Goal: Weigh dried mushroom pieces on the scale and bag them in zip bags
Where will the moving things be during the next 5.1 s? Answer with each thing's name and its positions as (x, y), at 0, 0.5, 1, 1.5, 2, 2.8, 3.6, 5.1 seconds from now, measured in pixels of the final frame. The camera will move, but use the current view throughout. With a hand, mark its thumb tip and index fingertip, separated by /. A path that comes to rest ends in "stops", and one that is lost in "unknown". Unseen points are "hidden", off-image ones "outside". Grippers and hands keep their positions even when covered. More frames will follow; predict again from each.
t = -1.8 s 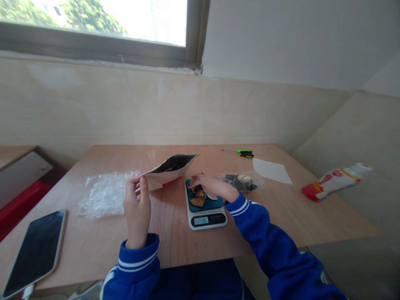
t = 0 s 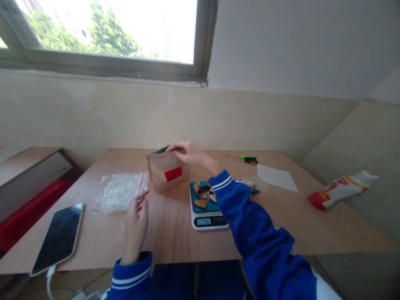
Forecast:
clear zip bag with red seal: (121, 191) (121, 191) (122, 191) (194, 190) (182, 197) (198, 211) (192, 206) (186, 206)
broad brown dried mushroom slices: (201, 203) (201, 203) (201, 203) (201, 203) (201, 203) hidden hidden (188, 200)
left hand: (147, 200)/(148, 193) (143, 202)/(140, 198) (132, 201)/(128, 201) (199, 213)/(199, 207) (197, 214)/(196, 212) (198, 213)/(192, 208) (171, 212)/(168, 218) (176, 197)/(176, 203)
right hand: (174, 152)/(166, 152) (207, 182)/(197, 181) (203, 209)/(194, 205) (205, 207)/(205, 201) (201, 210)/(200, 213) (200, 212)/(200, 219) (216, 204)/(208, 211) (190, 205)/(184, 195)

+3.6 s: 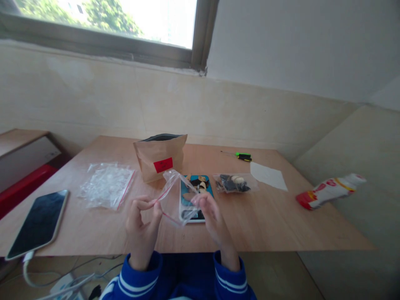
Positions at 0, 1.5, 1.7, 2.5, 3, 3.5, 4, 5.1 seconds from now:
clear zip bag with red seal: (177, 198) (173, 198) (173, 196) (169, 200) (172, 201) (170, 201) (172, 201) (176, 207)
small clump of dried mushroom pieces: (194, 182) (194, 182) (194, 182) (191, 182) (188, 180) (170, 201) (171, 202) hidden
broad brown dried mushroom slices: hidden (176, 192) (175, 190) (169, 203) (171, 204) (170, 205) (171, 206) (172, 212)
left hand: (156, 203)/(153, 209) (164, 188)/(163, 195) (164, 190)/(164, 195) (159, 192)/(157, 200) (162, 192)/(161, 198) stops
right hand: (204, 198)/(196, 204) (177, 197)/(172, 187) (175, 201)/(165, 188) (191, 185)/(184, 179) (183, 185)/(184, 171) (199, 185)/(197, 177) (203, 184)/(198, 180) (198, 189)/(193, 181)

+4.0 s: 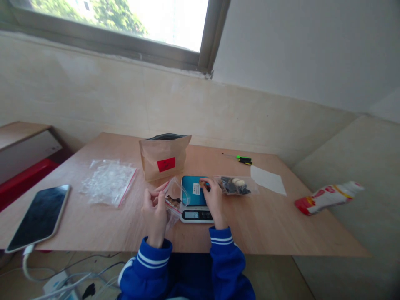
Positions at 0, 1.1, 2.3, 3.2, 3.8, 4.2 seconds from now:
clear zip bag with red seal: (174, 201) (178, 207) (192, 202) (189, 206) (191, 205) (191, 209)
left hand: (163, 191)/(161, 197) (166, 191)/(162, 198) (173, 191)/(179, 191) (161, 191)/(166, 195) (164, 191)/(165, 189) (163, 192)/(164, 195)
right hand: (204, 185)/(199, 181) (200, 190)/(195, 181) (216, 193)/(212, 194) (216, 193)/(210, 194) (221, 195)/(215, 195) (224, 197)/(218, 198)

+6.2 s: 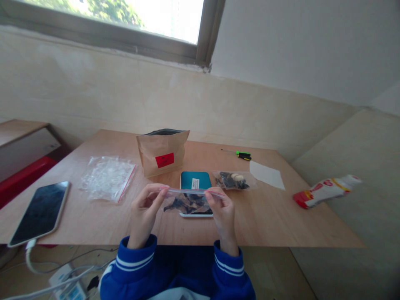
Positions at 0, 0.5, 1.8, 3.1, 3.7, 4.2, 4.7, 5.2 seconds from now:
clear zip bag with red seal: (188, 202) (185, 201) (184, 207) (190, 212) (192, 223) (186, 215) (179, 208) (183, 198)
left hand: (165, 192)/(166, 189) (166, 190)/(168, 188) (176, 200)/(177, 201) (184, 202)/(186, 199) (189, 206)/(190, 205) (180, 200)/(181, 200) (164, 193)/(164, 196) (156, 186)/(157, 193)
right hand: (206, 192)/(205, 195) (203, 193)/(202, 194) (195, 200)/(193, 202) (204, 199)/(200, 208) (196, 205)/(197, 214) (190, 206)/(190, 209) (194, 203)/(192, 207) (201, 203)/(202, 193)

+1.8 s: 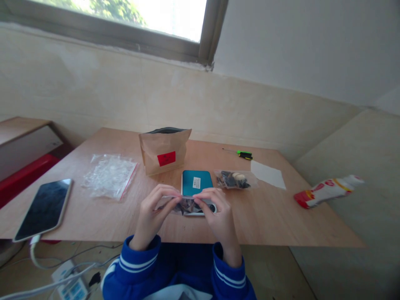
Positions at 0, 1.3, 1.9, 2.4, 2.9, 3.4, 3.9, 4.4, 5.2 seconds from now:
brown paper pouch with red label: (165, 151) (165, 151) (165, 151) (165, 151) (165, 151) (165, 151) (165, 151) (165, 151) (169, 161)
clear zip bag with red seal: (187, 205) (192, 209) (195, 221) (189, 213) (182, 206) (185, 196) (242, 205) (238, 201) (238, 201)
left hand: (178, 198)/(179, 199) (186, 200)/(188, 197) (191, 204)/(191, 203) (181, 198)/(182, 198) (166, 191)/(165, 194) (158, 184)/(159, 191) (165, 184)/(169, 187) (153, 180)/(157, 180) (174, 171)/(180, 164)
right hand: (196, 198)/(194, 200) (206, 197)/(202, 206) (197, 203)/(199, 212) (192, 205)/(191, 207) (195, 202)/(194, 205) (203, 201)/(203, 191) (259, 209)/(258, 208) (259, 203)/(268, 202) (237, 194)/(231, 189)

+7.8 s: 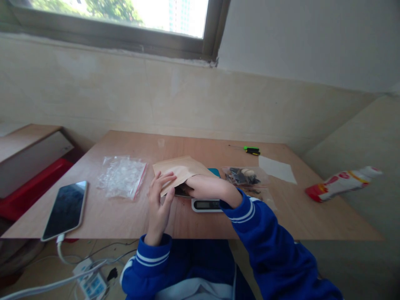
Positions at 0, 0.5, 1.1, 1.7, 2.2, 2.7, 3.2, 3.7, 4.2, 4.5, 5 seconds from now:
pale dried mushroom slice: hidden (185, 174) (213, 179) hidden hidden hidden hidden hidden hidden hidden hidden
pinch of brown dried mushroom slices: hidden hidden hidden hidden hidden hidden (188, 186) (193, 177) (209, 179) (204, 181) (202, 185)
left hand: (172, 187)/(175, 178) (170, 176)/(174, 169) (165, 170)/(169, 165) (174, 179)/(177, 172) (180, 188)/(183, 178) (179, 187)/(181, 177) (179, 186)/(182, 175) (176, 179)/(178, 171) (163, 166)/(166, 166) (163, 168)/(166, 166) (170, 174)/(172, 170)

